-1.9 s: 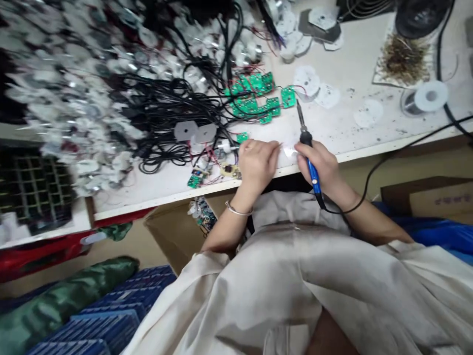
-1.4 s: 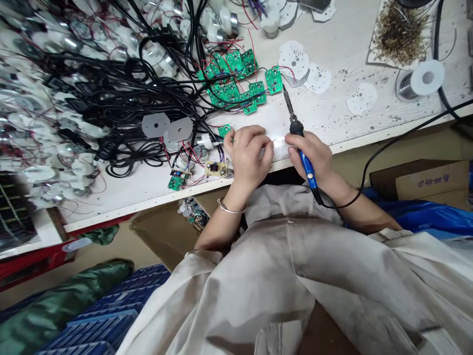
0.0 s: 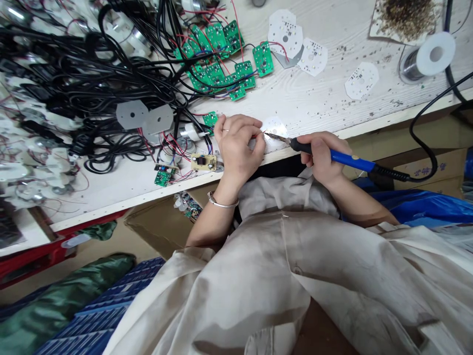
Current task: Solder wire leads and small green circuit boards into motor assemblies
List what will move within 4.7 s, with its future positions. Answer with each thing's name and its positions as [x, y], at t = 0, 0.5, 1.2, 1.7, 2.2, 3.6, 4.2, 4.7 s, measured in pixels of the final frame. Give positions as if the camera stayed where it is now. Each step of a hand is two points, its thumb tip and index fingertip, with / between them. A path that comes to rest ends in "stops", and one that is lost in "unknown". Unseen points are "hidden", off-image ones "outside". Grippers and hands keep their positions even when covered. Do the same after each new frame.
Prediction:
blue soldering iron: [329, 154] [326, 155] [413, 83] [420, 59] [411, 66] [341, 141] [336, 141] [312, 134]
right hand: [313, 137]/[295, 141] [310, 140]/[294, 142] [402, 72]/[403, 50] [424, 35]/[417, 26] [417, 41]/[412, 30] [328, 126]/[307, 131] [319, 128]/[303, 132] [302, 143]/[298, 118]

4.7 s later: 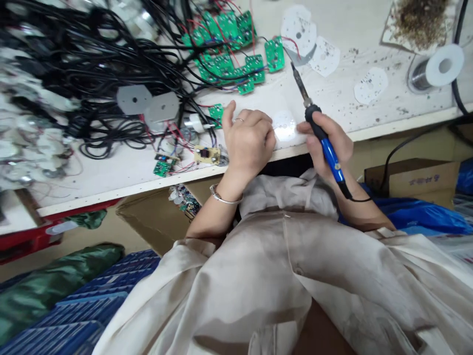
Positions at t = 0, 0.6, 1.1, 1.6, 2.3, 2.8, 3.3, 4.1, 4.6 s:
blue soldering iron: [321, 136] [323, 152] [317, 151] [307, 150] [310, 146] [357, 155] [343, 158] [348, 157] [352, 153]
small motor with white cap: hidden hidden hidden outside [254, 115] [242, 102] stops
left hand: [274, 130]/[275, 137] [273, 135]/[275, 135] [34, 101]/[27, 90] unknown
right hand: [311, 144]/[309, 119] [303, 149]/[305, 125] [302, 148]/[305, 128] [296, 147]/[295, 133] [298, 143]/[292, 125] [343, 141]/[327, 137] [323, 145]/[306, 147] [330, 142]/[314, 144] [341, 137]/[320, 136]

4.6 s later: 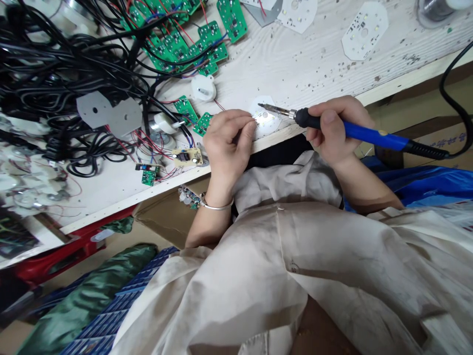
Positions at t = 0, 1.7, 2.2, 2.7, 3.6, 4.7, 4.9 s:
blue soldering iron: [341, 128] [331, 133] [335, 129] [339, 125] [324, 52] [301, 86] [306, 86]
white LED plate: [265, 114] [265, 114] [265, 114] [265, 114] hidden [98, 122] [98, 122]
white LED plate: [298, 11] [298, 11] [298, 11] [298, 11] [286, 59] [280, 91] [279, 89]
left hand: [255, 123]/[255, 124] [248, 125]/[252, 126] [248, 125]/[252, 126] [242, 128]/[242, 119] unknown
right hand: [324, 110]/[303, 113] [302, 124]/[292, 125] unknown

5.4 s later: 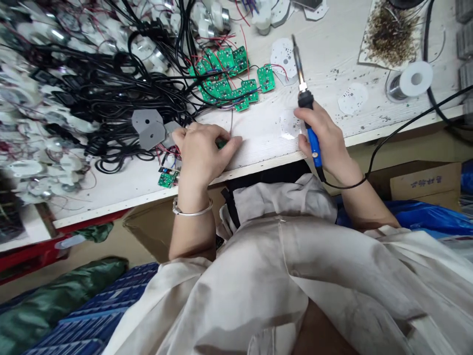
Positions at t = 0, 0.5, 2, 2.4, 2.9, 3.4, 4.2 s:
blue soldering iron: [309, 122] [304, 123] [278, 152] [277, 154] [277, 160] [277, 161] [281, 163]
white LED plate: [291, 124] [286, 126] [259, 152] [258, 153] [258, 153] [258, 153] [262, 154]
left hand: [234, 139]/[230, 141] [241, 127]/[245, 127] [250, 141]/[249, 145] [251, 147]/[251, 151] [249, 146]/[252, 145] [251, 145]/[252, 145] [254, 151]/[252, 154]
right hand: [302, 133]/[291, 112] [295, 133]/[284, 113] [269, 154]/[256, 136] [268, 154]/[255, 137] [270, 154]/[258, 146] [270, 152]/[264, 146] [274, 152]/[265, 150]

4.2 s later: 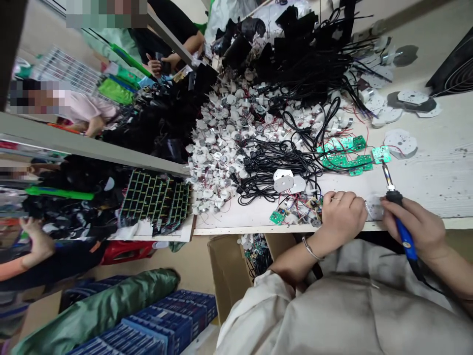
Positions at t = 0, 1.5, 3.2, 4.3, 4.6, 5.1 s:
blue soldering iron: [399, 219] outside [463, 232] [459, 229] [452, 227] [451, 227]
left hand: [362, 202]/[359, 205] [356, 193]/[354, 196] [359, 199]/[360, 205] [357, 198]/[358, 204] stops
right hand: [385, 207]/[380, 204] outside [425, 211]/[405, 210] [429, 216]/[408, 211] [424, 215]/[403, 214] [419, 214]/[401, 213]

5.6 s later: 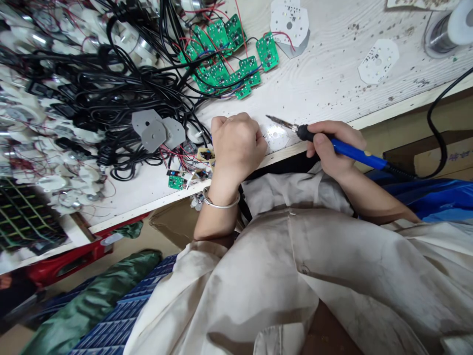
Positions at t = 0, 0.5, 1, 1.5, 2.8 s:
blue soldering iron: [331, 143] [297, 149] [307, 146] [304, 151] [300, 142]
left hand: [258, 138]/[256, 143] [257, 135]/[260, 141] [138, 123]/[154, 120] [50, 138]/[47, 138] unknown
right hand: [313, 136]/[305, 128] [289, 149]/[279, 137] [292, 148]/[288, 136] [290, 148]/[289, 142] [288, 142]/[282, 131]

